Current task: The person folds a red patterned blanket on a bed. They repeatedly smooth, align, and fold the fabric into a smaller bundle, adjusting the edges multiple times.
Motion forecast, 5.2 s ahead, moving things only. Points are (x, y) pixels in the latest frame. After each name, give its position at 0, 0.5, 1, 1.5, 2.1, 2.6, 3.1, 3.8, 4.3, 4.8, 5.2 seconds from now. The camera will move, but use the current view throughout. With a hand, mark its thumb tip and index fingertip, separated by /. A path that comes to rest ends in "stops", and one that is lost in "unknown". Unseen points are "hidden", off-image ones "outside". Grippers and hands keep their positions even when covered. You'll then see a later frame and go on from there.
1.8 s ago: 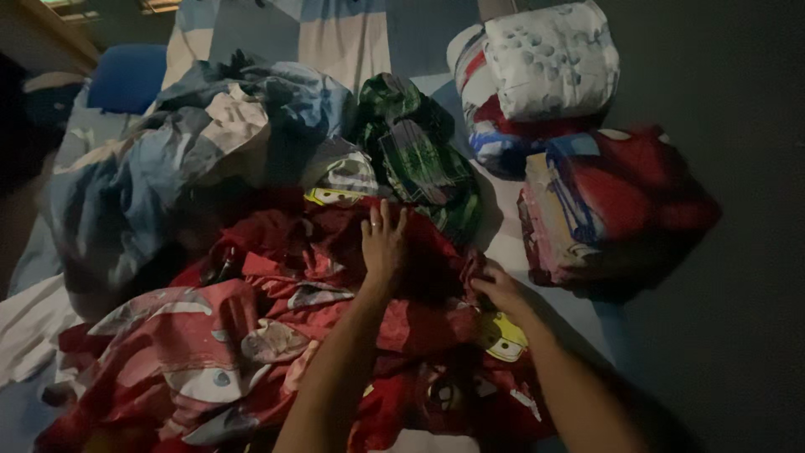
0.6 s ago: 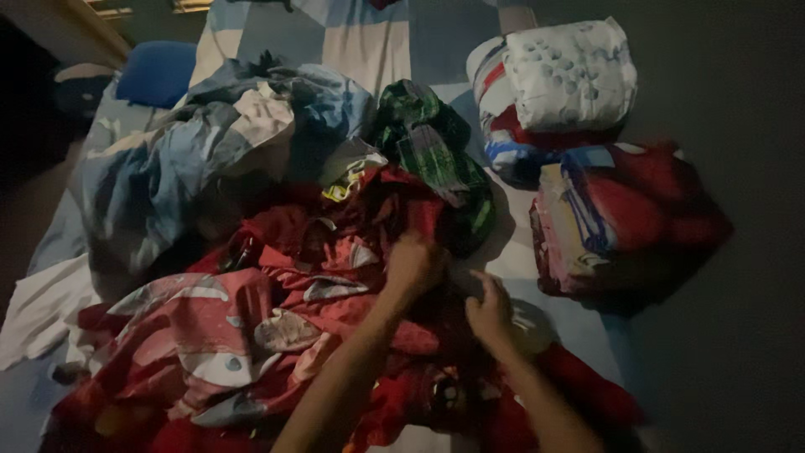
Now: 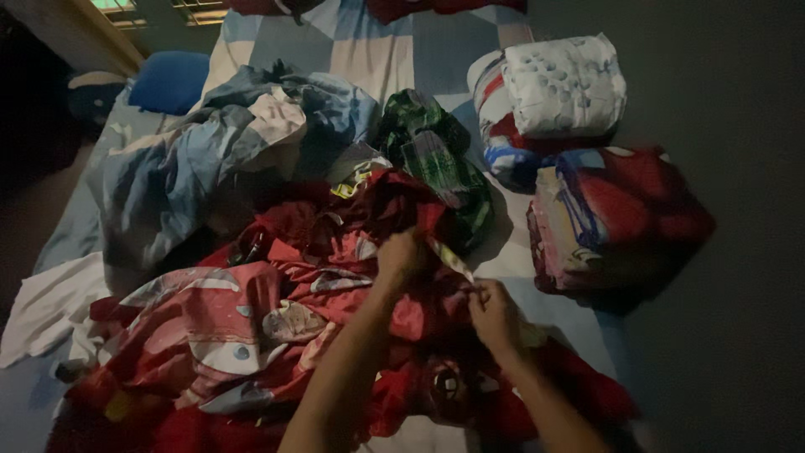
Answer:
red patterned blanket: (333, 322) (337, 319) (331, 323) (319, 324) (309, 322) (312, 319) (319, 314) (308, 314) (311, 310) stops
left hand: (421, 243)/(418, 242) (396, 202)/(396, 198) (348, 213)/(337, 196) (295, 222)/(285, 209) (389, 201)/(398, 203) (382, 213)/(377, 186) (362, 187)/(356, 170) (453, 198)/(442, 180) (431, 189)/(423, 169) (483, 182)/(477, 164) (484, 155)/(473, 145)
right hand: (473, 294)/(479, 286) (433, 313)/(452, 290) (463, 296)/(475, 275) (461, 308)/(455, 263) (423, 197)/(415, 180) (513, 152)/(501, 158) (526, 161)/(518, 166) (466, 178)/(459, 165) (505, 143)/(496, 136) (522, 157)/(512, 146) (494, 173)/(524, 163)

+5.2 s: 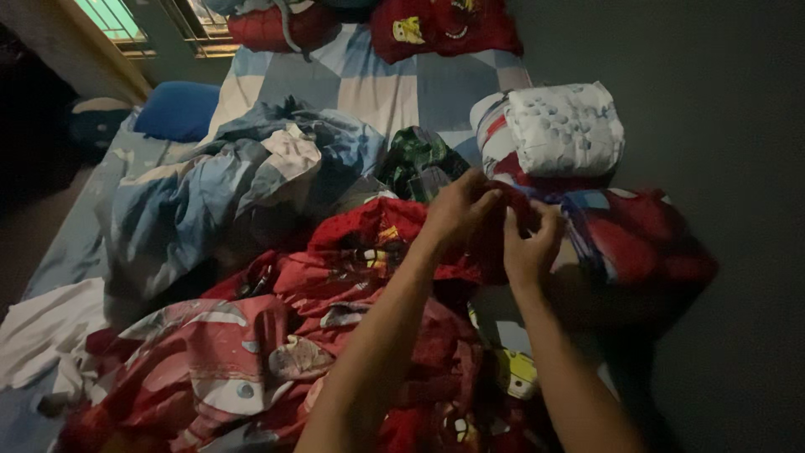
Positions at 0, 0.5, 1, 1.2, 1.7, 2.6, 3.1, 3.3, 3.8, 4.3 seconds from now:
red patterned blanket: (327, 337) (327, 337) (325, 339) (327, 341) (328, 341) (331, 338) (331, 334) (340, 328) (340, 325) (344, 329)
left hand: (498, 193)/(486, 183) (491, 197)/(484, 190) (469, 201)/(465, 189) (491, 206)/(477, 190) (457, 223)/(450, 208) (361, 201)/(359, 185) (336, 208)/(331, 207) (333, 200)/(329, 201) (348, 196)/(345, 196) (350, 194)/(344, 193)
right hand: (506, 210)/(535, 201) (509, 204)/(511, 198) (528, 192)/(539, 177) (525, 187)/(519, 174) (515, 180)/(515, 170) (478, 265)/(505, 261) (474, 281)/(470, 289) (562, 249)/(556, 255) (494, 294)/(504, 290) (449, 345)/(449, 336)

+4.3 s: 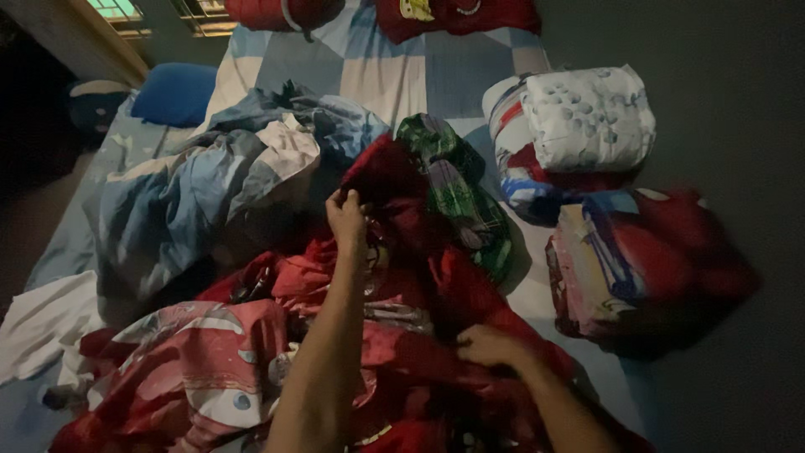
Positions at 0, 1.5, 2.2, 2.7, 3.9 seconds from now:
left hand: (352, 192)/(346, 190) (377, 199)/(382, 192) (361, 203)/(363, 195) (372, 207)/(368, 199) (381, 219)/(379, 205)
right hand: (458, 353)/(458, 342) (449, 240)/(450, 231) (420, 219)/(415, 196) (429, 226)/(435, 200) (467, 276)/(482, 253)

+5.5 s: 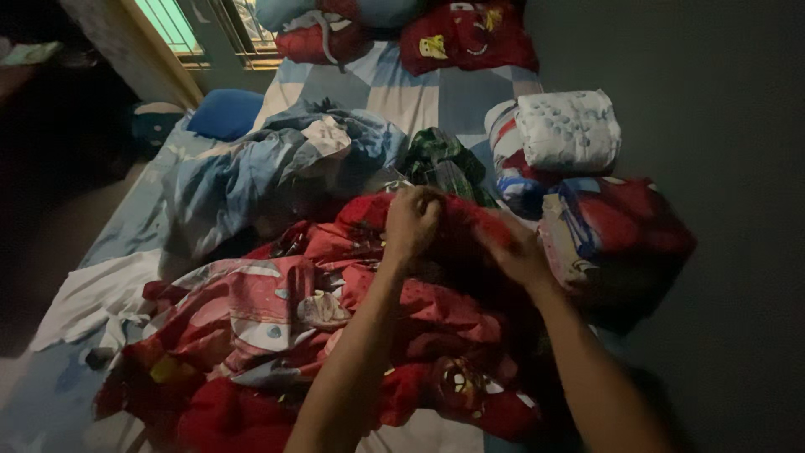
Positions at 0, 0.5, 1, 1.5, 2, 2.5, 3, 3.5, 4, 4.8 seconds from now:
left hand: (433, 201)/(435, 194) (443, 227)/(441, 196) (485, 243)/(473, 231) (475, 246)/(468, 236) (451, 211)/(446, 210) (452, 198)/(445, 191) (444, 181)/(439, 181) (456, 198)/(451, 198) (444, 188)/(440, 182) (444, 210)/(457, 194)
right hand: (476, 232)/(483, 214) (542, 206)/(525, 195) (558, 203)/(539, 198) (559, 206)/(533, 200) (541, 199)/(532, 192) (535, 173)/(552, 158) (438, 238)/(452, 232) (453, 236)/(461, 234) (473, 247)/(480, 242) (467, 272)/(471, 250)

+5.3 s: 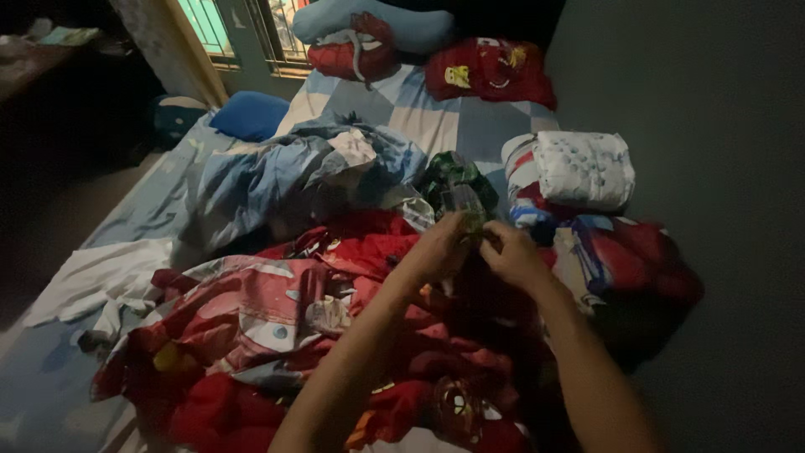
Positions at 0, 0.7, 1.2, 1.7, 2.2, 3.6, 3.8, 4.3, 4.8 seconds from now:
red patterned blanket: (352, 332) (370, 328) (366, 336) (330, 362) (346, 362) (282, 343) (293, 335) (289, 338) (287, 344)
left hand: (468, 244)/(472, 221) (376, 276)/(373, 248) (338, 297)/(331, 280) (408, 316)/(395, 302) (275, 282)/(271, 279) (233, 287)/(233, 271) (219, 278)/(216, 265) (216, 269)/(212, 262) (235, 284)/(223, 259)
right hand: (479, 240)/(478, 228) (572, 215)/(578, 210) (523, 225)/(533, 221) (415, 308)/(405, 292) (465, 257)/(461, 240) (340, 212)/(339, 204) (374, 208)/(370, 196) (307, 278)/(325, 235) (303, 256)/(299, 246)

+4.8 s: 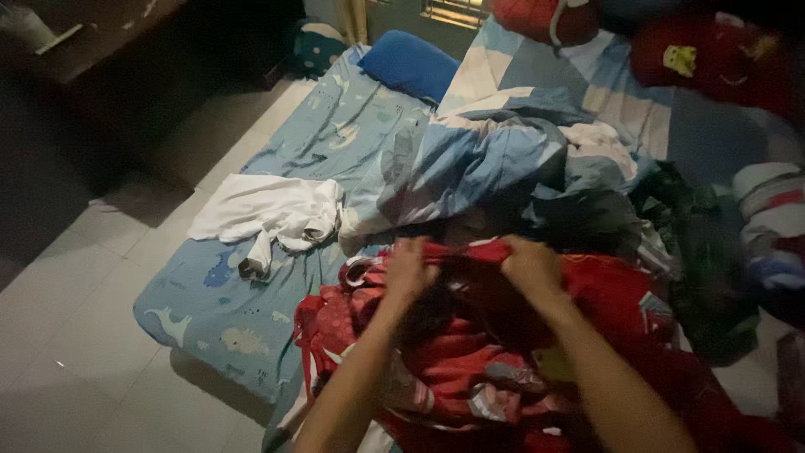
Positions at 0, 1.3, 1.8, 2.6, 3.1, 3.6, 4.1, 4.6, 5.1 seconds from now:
red patterned blanket: (484, 352) (497, 338) (497, 339) (498, 338) (497, 336) (500, 339) (501, 340) (503, 336) (506, 331)
left hand: (432, 269)/(424, 238) (331, 198)/(362, 189) (414, 208)/(442, 201) (452, 235)/(451, 224) (442, 183)/(445, 185) (456, 194)/(471, 195) (495, 221)/(497, 213) (466, 172)/(460, 184) (437, 154)/(430, 180)
right hand: (517, 261)/(508, 245) (567, 277)/(556, 257) (479, 251)/(491, 230) (546, 262)/(528, 259) (521, 285)/(509, 266) (493, 232)/(496, 220) (510, 223)/(514, 223) (469, 254)/(502, 234) (509, 234)/(525, 216)

